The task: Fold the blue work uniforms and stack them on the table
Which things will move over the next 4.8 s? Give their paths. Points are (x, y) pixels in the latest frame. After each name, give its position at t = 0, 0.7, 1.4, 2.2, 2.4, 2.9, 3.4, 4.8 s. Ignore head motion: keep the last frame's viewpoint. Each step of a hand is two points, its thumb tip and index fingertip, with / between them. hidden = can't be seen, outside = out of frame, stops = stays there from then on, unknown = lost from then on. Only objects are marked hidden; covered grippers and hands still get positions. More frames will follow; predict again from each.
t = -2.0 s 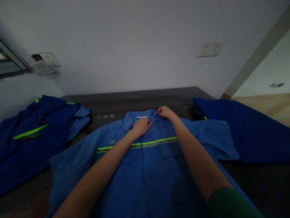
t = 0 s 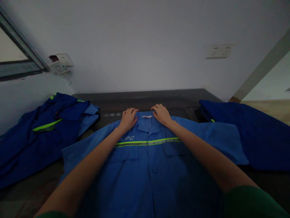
left hand: (137, 118)/(140, 112) (140, 137)/(148, 137) (134, 129)/(140, 126) (109, 118)/(112, 113) (83, 134)/(86, 132) (64, 140)/(66, 139) (64, 132)/(68, 131) (116, 131)/(117, 125)
right hand: (154, 113)/(151, 112) (153, 132)/(151, 131) (149, 131)/(146, 127) (140, 136)/(137, 129) (136, 124)/(134, 123) (132, 120)/(129, 115) (132, 119)/(130, 115) (164, 122)/(163, 115)

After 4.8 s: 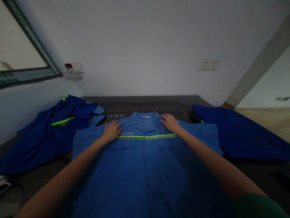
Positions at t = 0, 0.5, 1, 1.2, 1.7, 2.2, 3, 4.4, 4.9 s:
light blue short-sleeved work shirt: (149, 159) (147, 159) (146, 153) (146, 153) (145, 153) (148, 158) (145, 167) (145, 166) (146, 164)
left hand: (121, 128)/(121, 123) (130, 125)/(128, 119) (130, 122)/(129, 116) (127, 120)/(126, 116) (117, 117)/(115, 117) (96, 123)/(97, 118) outside unknown
right hand: (161, 121)/(160, 115) (157, 124)/(159, 118) (157, 121)/(159, 116) (174, 115)/(175, 113) (186, 117)/(187, 117) (182, 120)/(178, 118) (84, 153)/(83, 143) outside outside

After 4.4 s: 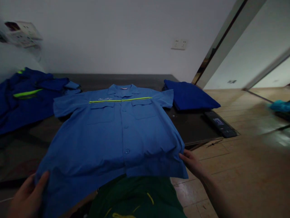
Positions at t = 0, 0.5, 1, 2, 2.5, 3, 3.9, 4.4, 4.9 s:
light blue short-sleeved work shirt: (125, 127) (127, 125) (125, 123) (124, 123) (123, 124) (123, 124) (120, 123) (125, 126) (129, 125)
right hand: (178, 154)/(174, 154) (193, 151)/(194, 151) (186, 147)/(185, 152) (123, 179)/(126, 178) (114, 179)/(118, 177) (112, 177)/(115, 176) (59, 110)/(59, 106) (95, 78)/(94, 79) (121, 98)/(121, 95)

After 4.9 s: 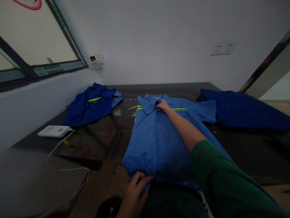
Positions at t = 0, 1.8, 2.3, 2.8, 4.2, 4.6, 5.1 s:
light blue short-sleeved work shirt: (163, 134) (158, 130) (160, 128) (156, 127) (159, 127) stops
left hand: (146, 185)/(153, 178) (131, 181)/(132, 175) (124, 173)/(127, 172) (126, 168)/(127, 172) (148, 94)/(148, 95) (148, 95)/(148, 96) (144, 93)/(145, 94)
right hand: (155, 106)/(155, 104) (141, 94)/(141, 94) (139, 100)/(139, 94) (140, 95)/(139, 94) (162, 99)/(162, 99) (162, 103)/(162, 96) (161, 105)/(155, 101)

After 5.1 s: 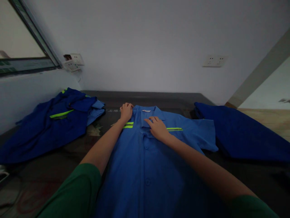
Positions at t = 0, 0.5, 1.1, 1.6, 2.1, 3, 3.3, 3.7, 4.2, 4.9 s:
light blue short-sleeved work shirt: (150, 156) (150, 156) (150, 162) (151, 172) (151, 176) (151, 178) (151, 178) (152, 177) (151, 178) (150, 181)
left hand: (132, 108)/(133, 108) (137, 116)/(135, 109) (131, 113)/(129, 108) (136, 139)/(142, 134) (139, 140)/(144, 138) (136, 136)/(141, 135) (135, 136)/(140, 135) (135, 136)/(140, 134) (134, 135)/(139, 135) (136, 137)/(141, 136)
right hand: (152, 127)/(145, 120) (163, 116)/(159, 110) (146, 138)/(142, 134) (144, 137)/(144, 136) (147, 144)/(143, 141) (151, 140)/(149, 138) (151, 136)/(149, 135) (152, 134)/(151, 133) (161, 132)/(154, 128) (143, 143)/(142, 140)

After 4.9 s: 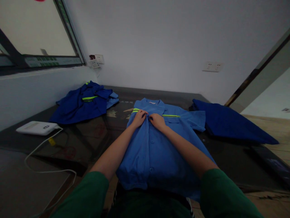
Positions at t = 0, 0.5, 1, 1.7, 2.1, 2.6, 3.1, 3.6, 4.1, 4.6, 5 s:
left hand: (145, 115)/(148, 114) (147, 117)/(149, 115) (150, 121)/(152, 118) unknown
right hand: (150, 119)/(149, 118) (154, 122)/(151, 120) (154, 123)/(151, 122) (151, 164)/(144, 155) (154, 165)/(147, 163) (154, 165)/(146, 163) (155, 165)/(147, 163) (154, 166)/(147, 163) (154, 166)/(147, 163) (155, 166)/(148, 163) (220, 191)/(218, 204)

